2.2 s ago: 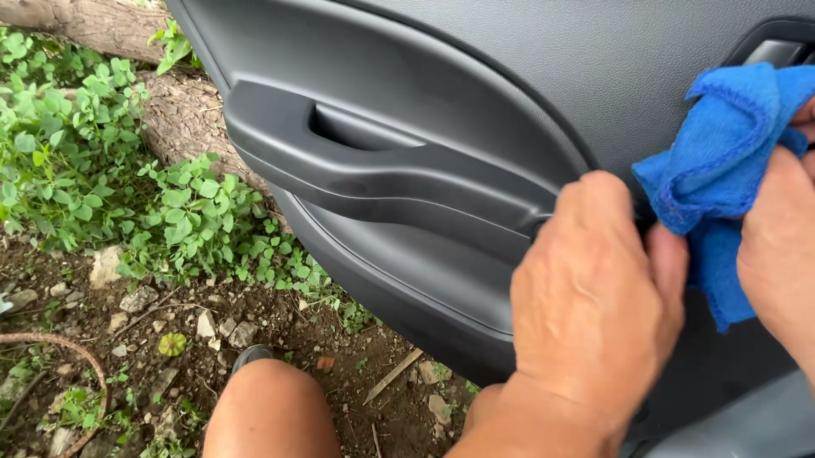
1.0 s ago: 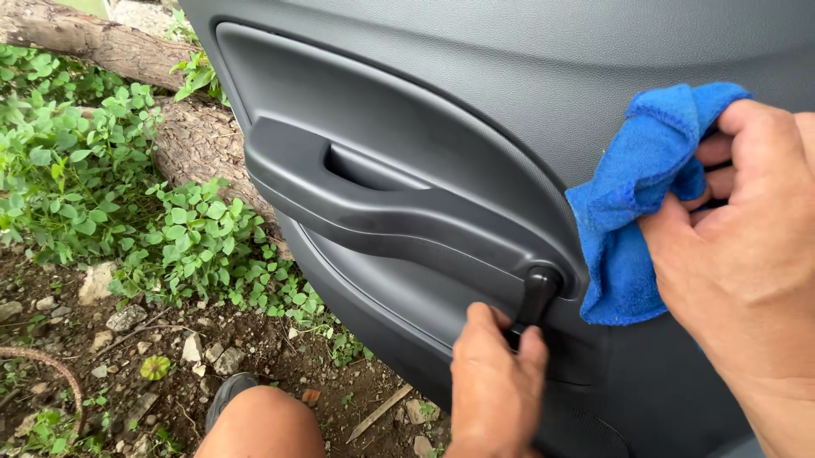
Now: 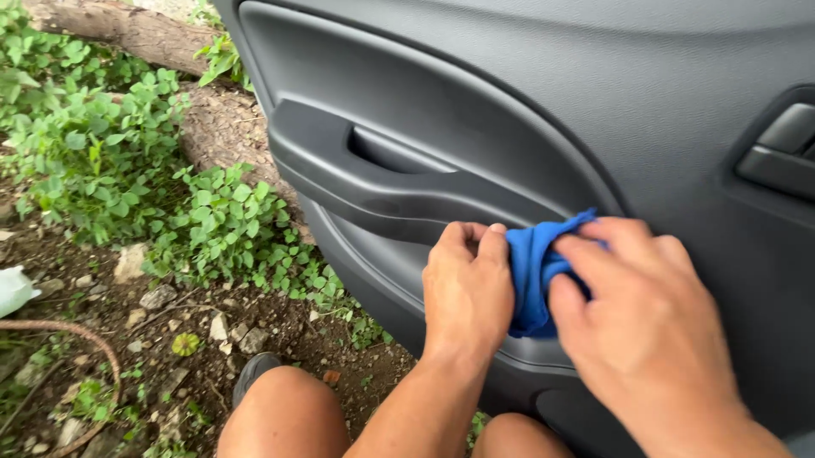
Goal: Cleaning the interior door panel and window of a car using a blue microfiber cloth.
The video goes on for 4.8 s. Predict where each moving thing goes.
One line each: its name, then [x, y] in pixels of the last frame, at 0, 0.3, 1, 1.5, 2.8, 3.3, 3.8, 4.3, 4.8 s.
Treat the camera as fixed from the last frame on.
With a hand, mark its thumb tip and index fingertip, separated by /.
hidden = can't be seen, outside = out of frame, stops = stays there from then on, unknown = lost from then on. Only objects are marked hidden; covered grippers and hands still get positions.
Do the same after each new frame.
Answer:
blue microfiber cloth: [537, 270] [601, 245] [532, 261] [533, 273] [718, 199] [608, 237] [586, 266] [593, 246] [601, 238]
black window crank handle: hidden hidden [472, 246] [478, 249] [555, 253] hidden hidden hidden hidden
left hand: [494, 227]/[493, 247] [498, 225]/[497, 244] [493, 223]/[489, 243] [498, 227]/[490, 248] [520, 197]/[494, 213] [621, 263]/[590, 259] [587, 280]/[574, 264] [581, 267]/[575, 257] [589, 252]/[581, 209]
right hand: [573, 278]/[571, 241] [522, 253]/[515, 225] [558, 261]/[553, 229] [560, 272]/[543, 239] [675, 217]/[681, 189] [637, 211]/[615, 178] [597, 233]/[595, 229] [601, 238]/[600, 198] [609, 228]/[616, 201]

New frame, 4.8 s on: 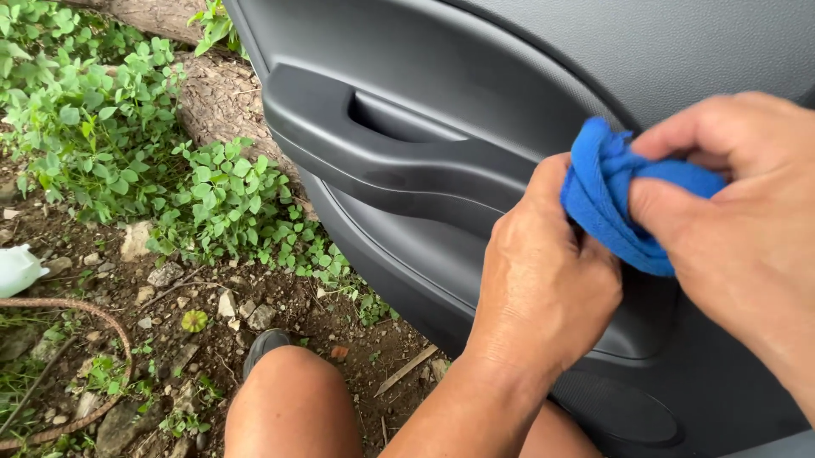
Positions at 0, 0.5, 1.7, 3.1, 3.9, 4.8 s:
blue microfiber cloth: [614, 197] [609, 153] [607, 228] [573, 171] [666, 225] [520, 185]
black window crank handle: hidden hidden [622, 186] [626, 198] hidden [638, 237]
left hand: [603, 212]/[593, 166] [619, 164]/[580, 108] [607, 211]/[605, 169] [578, 178]/[575, 183] [634, 252]/[643, 216] [515, 176]/[505, 175]
right hand: [622, 186]/[631, 156] [641, 141]/[638, 112] [627, 187]/[641, 161] [631, 197]/[652, 170] [716, 230]/[698, 243] [694, 210]/[634, 242]

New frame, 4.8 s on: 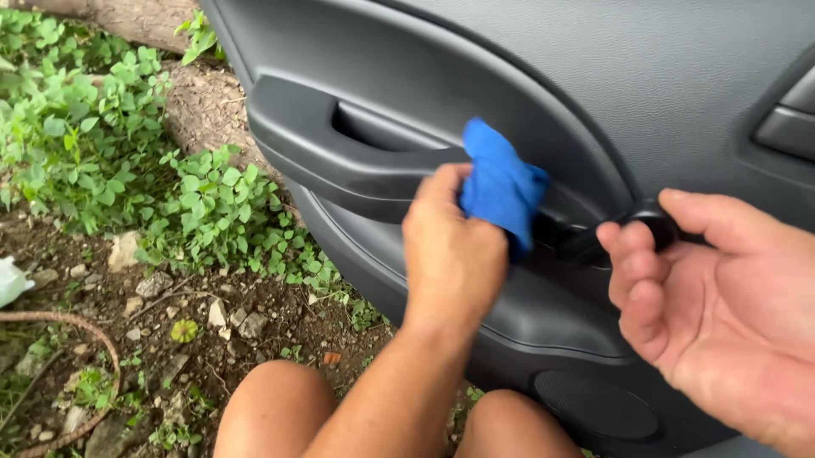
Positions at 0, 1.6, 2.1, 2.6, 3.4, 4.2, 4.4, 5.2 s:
blue microfiber cloth: [500, 188] outside outside outside hidden hidden hidden hidden
black window crank handle: [618, 234] [622, 263] hidden hidden hidden hidden hidden hidden
left hand: [495, 180]/[486, 179] outside outside outside unknown
right hand: [669, 205]/[614, 239] [561, 273]/[530, 298] unknown

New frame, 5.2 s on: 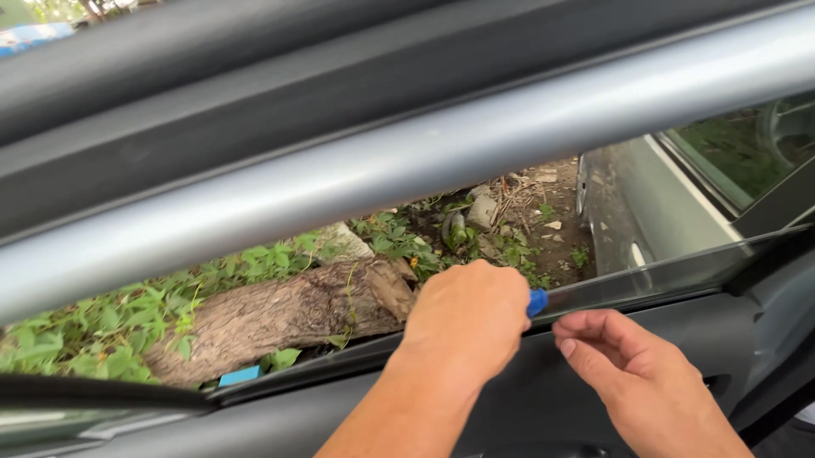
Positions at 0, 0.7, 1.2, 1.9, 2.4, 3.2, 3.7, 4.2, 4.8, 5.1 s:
blue microfiber cloth: [536, 303] [529, 306] [605, 283] [801, 212] [754, 240] [710, 251] [742, 249] [705, 279] [573, 293] [470, 327]
left hand: [519, 327]/[504, 319] [483, 328]/[481, 324] [725, 219]/[674, 200] [787, 186]/[734, 170] [797, 207]/[773, 252] [730, 258]/[670, 278] [729, 282]/[701, 266] outside/[756, 269] [621, 249]/[561, 289] [490, 354]/[466, 365]
right hand: [569, 348]/[566, 332] [579, 370]/[581, 328] [594, 371]/[592, 323] [654, 342]/[655, 309] [705, 321]/[779, 277] [699, 324]/[766, 291] [694, 328]/[762, 295] [705, 330]/[767, 290] unknown

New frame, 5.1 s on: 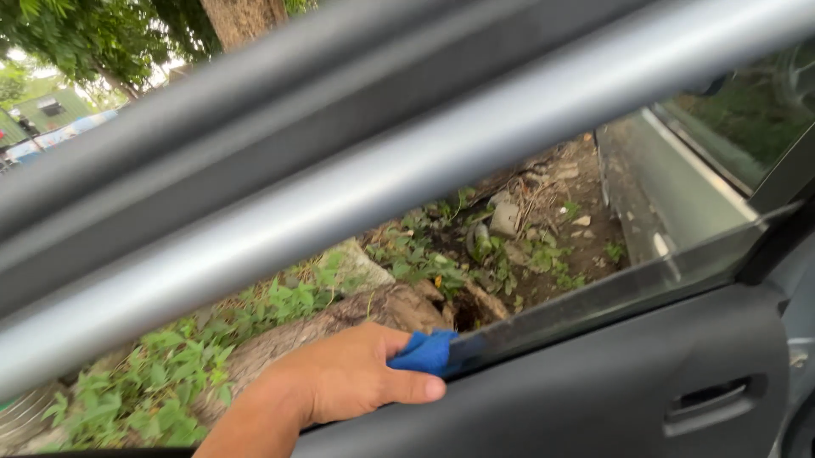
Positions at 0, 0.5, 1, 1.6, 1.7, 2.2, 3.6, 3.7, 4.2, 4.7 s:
blue microfiber cloth: [424, 354] [408, 359] [385, 363] [386, 379] [383, 380] [386, 380] [370, 378] [364, 375] [378, 373] [411, 352]
black window crank handle: hidden outside outside outside outside outside [661, 454] [658, 449] outside outside
tinted car window glass: [535, 327] [535, 327] [509, 314] [505, 335] [507, 336] [509, 335] [497, 290] [495, 287] [499, 304] [509, 306]
left hand: [437, 379]/[429, 390] [406, 399]/[404, 388] [390, 401]/[377, 386] [384, 402]/[376, 392] [383, 403]/[375, 393] [385, 400]/[377, 392] [368, 393]/[360, 382] [367, 392]/[360, 380] [384, 394]/[377, 386] [420, 380]/[402, 376]

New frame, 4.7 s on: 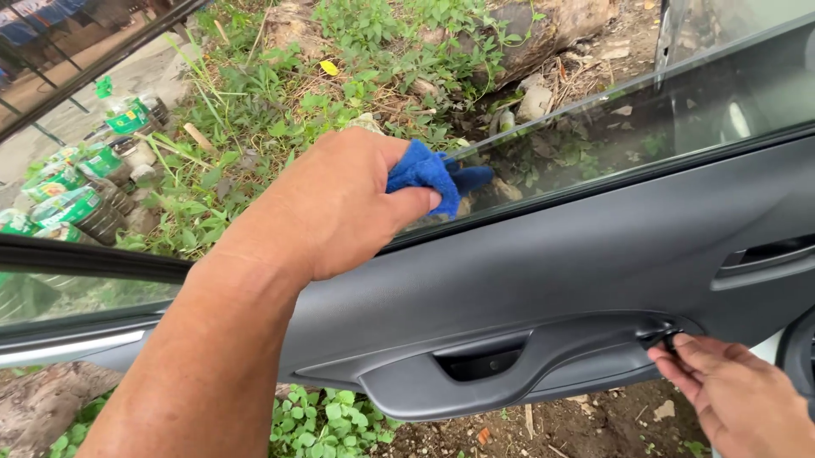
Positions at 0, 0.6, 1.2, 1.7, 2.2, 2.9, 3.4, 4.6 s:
blue microfiber cloth: [427, 174] [499, 146] [574, 126] [582, 147] [605, 173] [750, 115] [692, 153] outside
black window crank handle: [662, 340] [656, 344] [648, 352] stops
tinted car window glass: [541, 158] [577, 151] [581, 154] [631, 159] stops
left hand: [436, 202]/[416, 203] [496, 178]/[489, 177] [554, 158]/[526, 164] [643, 88]/[628, 140] [664, 126]/[626, 143] [789, 68]/[752, 95] [759, 102]/[740, 130] outside
right hand: [691, 339]/[685, 345] [664, 351]/[663, 353] [614, 366]/[624, 366] [614, 377]/[633, 368] [675, 255]/[720, 253] [659, 239]/[714, 229] [654, 236]/[715, 230] [650, 230]/[711, 226]

